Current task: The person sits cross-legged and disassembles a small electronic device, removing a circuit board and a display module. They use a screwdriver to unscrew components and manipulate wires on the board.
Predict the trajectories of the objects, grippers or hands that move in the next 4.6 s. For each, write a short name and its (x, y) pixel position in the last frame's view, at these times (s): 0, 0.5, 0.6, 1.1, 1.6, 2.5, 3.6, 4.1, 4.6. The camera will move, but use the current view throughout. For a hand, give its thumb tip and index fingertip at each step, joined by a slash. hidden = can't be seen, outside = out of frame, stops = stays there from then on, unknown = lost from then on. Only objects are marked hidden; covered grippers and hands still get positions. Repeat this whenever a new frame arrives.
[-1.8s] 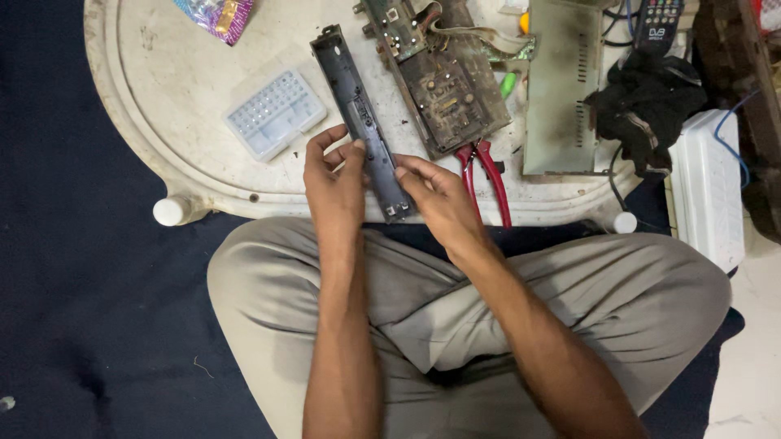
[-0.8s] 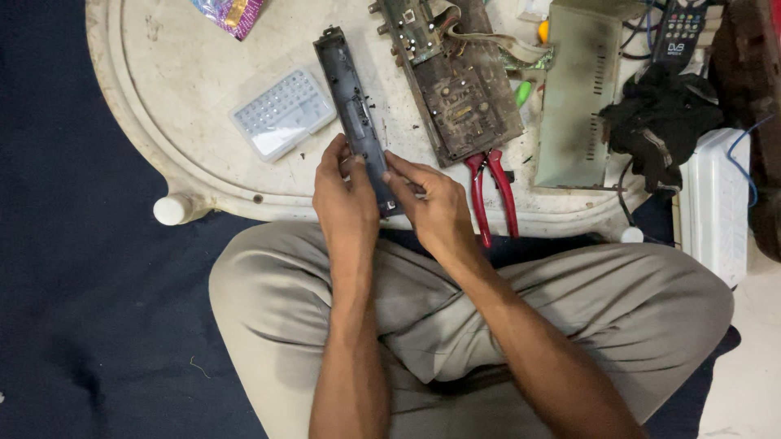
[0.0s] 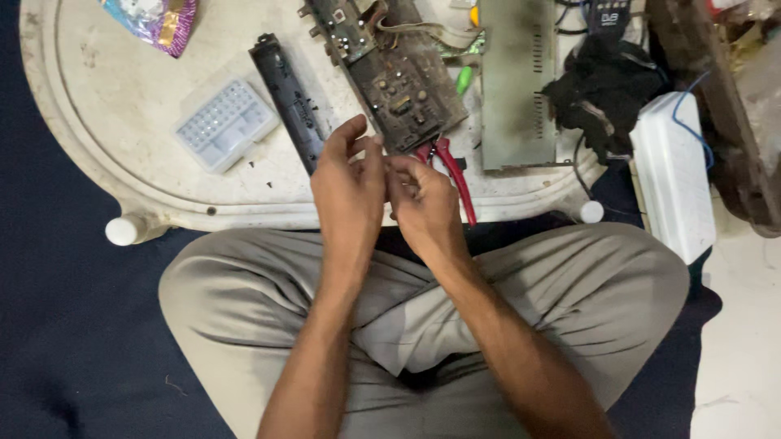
open metal chassis with circuit boards: (388, 67) (391, 61) (390, 56) (388, 54) (389, 60) (377, 67) (373, 88) stops
left hand: (373, 143)/(360, 128) (397, 136)/(370, 135) (395, 138)/(371, 135) (388, 140)/(361, 137) (374, 128)/(366, 134) (375, 122)/(356, 130) (358, 111)/(359, 144) (340, 105)/(363, 140) (349, 114)/(358, 141)
right hand: (387, 172)/(383, 167) (446, 152)/(438, 148) (450, 150)/(442, 145) (454, 142)/(445, 136) (452, 134)/(444, 134) (446, 141)/(442, 146) (441, 161)/(426, 155) (437, 164)/(422, 156) (439, 159)/(426, 150)

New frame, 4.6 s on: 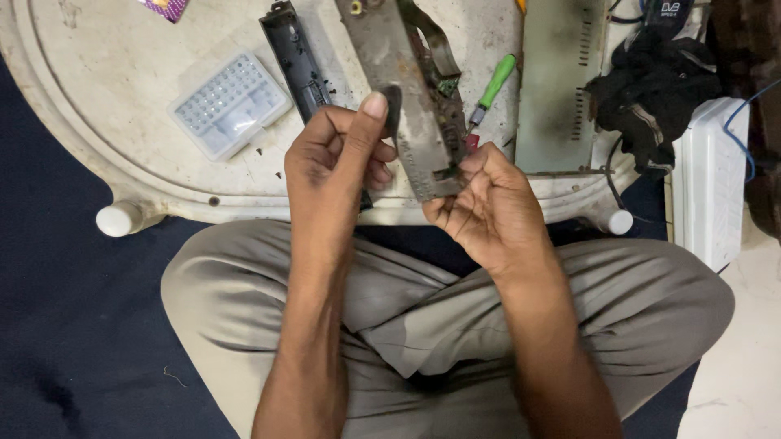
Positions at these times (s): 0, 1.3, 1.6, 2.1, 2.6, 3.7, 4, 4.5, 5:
open metal chassis with circuit boards: (404, 79) (430, 73) (436, 72) (448, 72) (443, 71) (377, 76) (368, 70) (384, 70) (410, 73)
left hand: (371, 106)/(378, 136) (379, 132)/(378, 137) (381, 147)/(380, 142) (389, 149)/(384, 132) (388, 135)/(385, 125) (407, 139)/(360, 147) (416, 137)/(349, 141) (443, 162)/(367, 148) (446, 180)/(386, 163)
right hand: (466, 156)/(450, 144) (472, 172)/(512, 115) (471, 194)/(519, 147) (481, 196)/(522, 149) (477, 179)/(498, 134) (455, 165)/(446, 130) (446, 160)/(439, 136) (457, 154)/(428, 132) (442, 160)/(435, 139)

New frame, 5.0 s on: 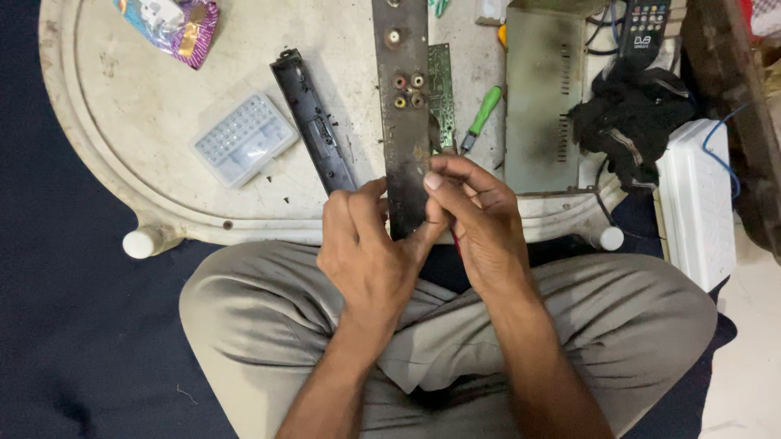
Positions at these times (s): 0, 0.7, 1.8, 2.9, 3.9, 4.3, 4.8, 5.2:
open metal chassis with circuit boards: (404, 110) (424, 112) (382, 116) (380, 118) (377, 122) (376, 120) stops
orange and green display circuit board: (441, 95) (441, 95) (441, 95) (441, 95) (489, 102) (519, 76) (509, 92) (446, 77)
left hand: (437, 202)/(382, 187) (366, 173)/(393, 176) (409, 162)/(360, 135) (338, 162)/(344, 147) (316, 153)/(335, 151) (318, 151)/(337, 152) (325, 151)/(341, 136) (331, 153)/(345, 142)
right hand: (435, 183)/(429, 165) (453, 175)/(438, 157) (418, 204)/(414, 183) (520, 145)/(504, 120) (531, 147)/(500, 127) (525, 157)/(509, 128) (485, 169)/(521, 120) (453, 176)/(489, 128)

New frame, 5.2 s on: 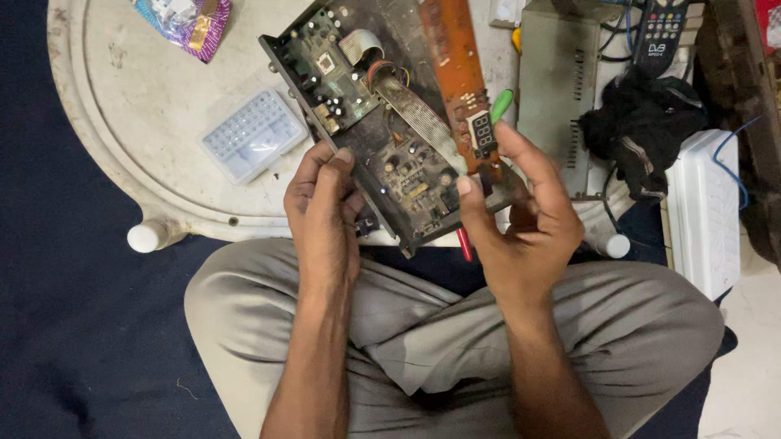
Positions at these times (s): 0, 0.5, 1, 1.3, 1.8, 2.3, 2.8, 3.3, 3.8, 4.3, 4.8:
long black plastic front panel: (310, 126) (310, 126) (310, 126) (310, 126) (310, 126) (310, 126) (306, 145) (302, 150) (331, 163) (343, 151) (343, 151)
open metal chassis with circuit boards: (388, 124) (388, 129) (396, 128) (409, 132) (414, 141) (412, 126) stops
orange and green display circuit board: (464, 85) (446, 98) (438, 96) (453, 103) (440, 107) (430, 102) (383, 117) (385, 121) (387, 115) (385, 115) (417, 100)
left hand: (341, 156)/(354, 144) (351, 152)/(357, 146) (369, 151)/(366, 138) (389, 144)/(376, 125) (399, 143)/(381, 130) (338, 146)/(330, 133) (318, 163)/(305, 159) (317, 161)/(308, 164) (351, 166)/(333, 163) (361, 168)/(347, 161) (364, 165)/(352, 160)
right hand: (464, 183)/(503, 136) (460, 182)/(498, 137) (449, 181)/(499, 127) (450, 184)/(502, 122) (430, 190)/(462, 131) (412, 196)/(444, 129) (391, 204)/(405, 143) (389, 203)/(405, 140) (395, 203)/(409, 133) (397, 200)/(405, 136) (411, 192)/(438, 118)

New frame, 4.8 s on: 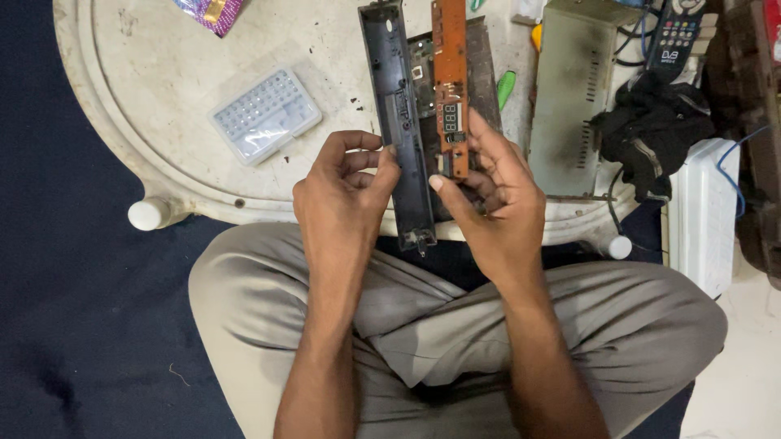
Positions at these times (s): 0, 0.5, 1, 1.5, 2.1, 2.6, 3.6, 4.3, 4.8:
long black plastic front panel: (400, 126) (407, 119) (410, 117) (409, 118) (425, 128) (425, 150) (419, 160) (418, 162) (412, 161)
orange and green display circuit board: (451, 88) (469, 80) (469, 82) (481, 86) (464, 95) (445, 114) (420, 134) (419, 130) (408, 121)
left hand: (390, 152)/(376, 146) (395, 151)/(383, 143) (399, 152)/(385, 144) (397, 150)/(383, 142) (416, 167)/(402, 154) (427, 183)/(400, 172) (434, 193)/(425, 184) (431, 191)/(424, 179) (423, 189)/(414, 178)
right hand: (434, 180)/(468, 108) (445, 177)/(472, 112) (460, 165)/(473, 113) (468, 161)/(479, 113) (468, 175)/(477, 128) (471, 182)/(479, 140) (464, 197)/(476, 167) (464, 193)/(480, 155) (466, 196)/(475, 159)

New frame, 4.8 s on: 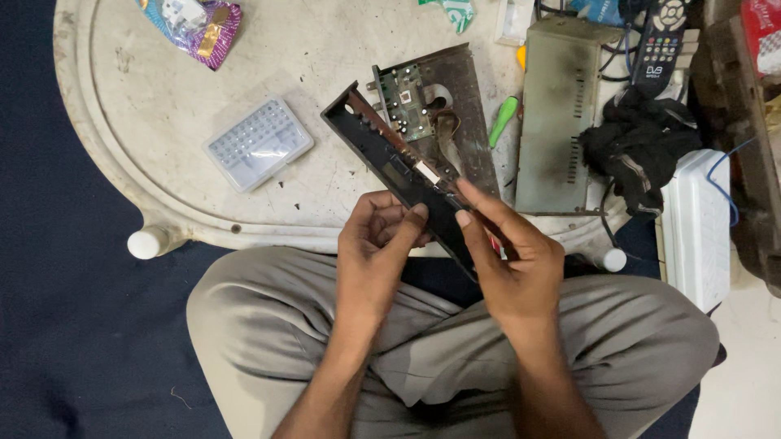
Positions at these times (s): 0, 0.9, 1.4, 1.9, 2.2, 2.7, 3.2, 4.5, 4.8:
long black plastic front panel: (406, 189) (403, 180) (399, 176) (405, 167) (407, 169) (409, 167) (408, 162) (402, 169) (396, 169)
orange and green display circuit board: (403, 149) (387, 155) (384, 151) (396, 143) (399, 147) (404, 144) (403, 140) (393, 146) (385, 145)
left hand: (419, 212)/(411, 201) (410, 208)/(407, 194) (406, 207)/(406, 190) (412, 207)/(411, 182) (412, 209)/(413, 186) (415, 212)/(415, 189) (414, 211)/(412, 184) (420, 200)/(413, 186) (420, 193)/(415, 182)
right hand: (461, 219)/(468, 183) (446, 223)/(449, 210) (438, 229)/(442, 204) (447, 225)/(454, 204) (448, 229)/(457, 209) (447, 232)/(471, 188) (453, 223)/(458, 197) (450, 225)/(464, 189) (448, 220)/(462, 193)

